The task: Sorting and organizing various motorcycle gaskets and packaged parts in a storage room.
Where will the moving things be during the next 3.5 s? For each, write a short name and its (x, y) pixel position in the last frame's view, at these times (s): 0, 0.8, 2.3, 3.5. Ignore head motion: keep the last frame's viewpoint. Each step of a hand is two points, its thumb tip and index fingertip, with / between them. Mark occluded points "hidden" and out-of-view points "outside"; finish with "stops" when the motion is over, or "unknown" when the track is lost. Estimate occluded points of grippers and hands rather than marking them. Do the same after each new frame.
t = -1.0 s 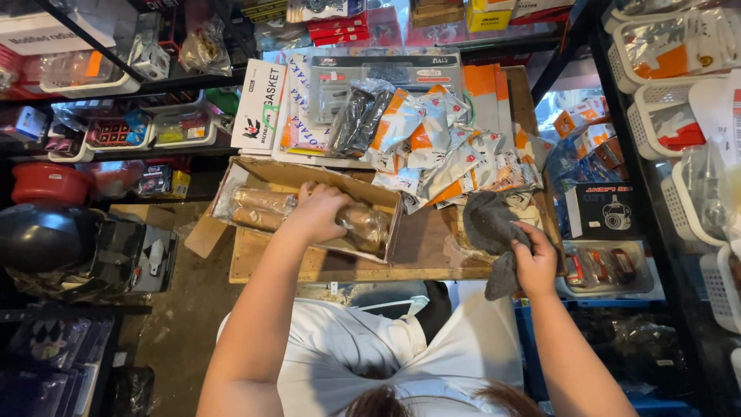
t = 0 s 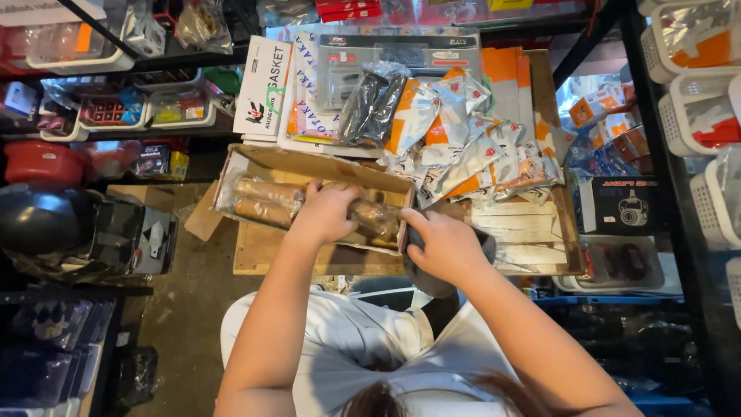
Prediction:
dark gray cloth: (438, 266) (443, 261) (528, 230) (597, 263)
plastic-wrapped pair of brown grips: (364, 218) (369, 191) (472, 233) (487, 233)
left hand: (354, 222)/(358, 199) (341, 201)/(344, 178) (460, 259)/(457, 219) (457, 259)/(466, 235)
right hand: (415, 246)/(401, 213) (423, 238)/(405, 214) (470, 247)/(470, 226) (646, 243)/(651, 239)

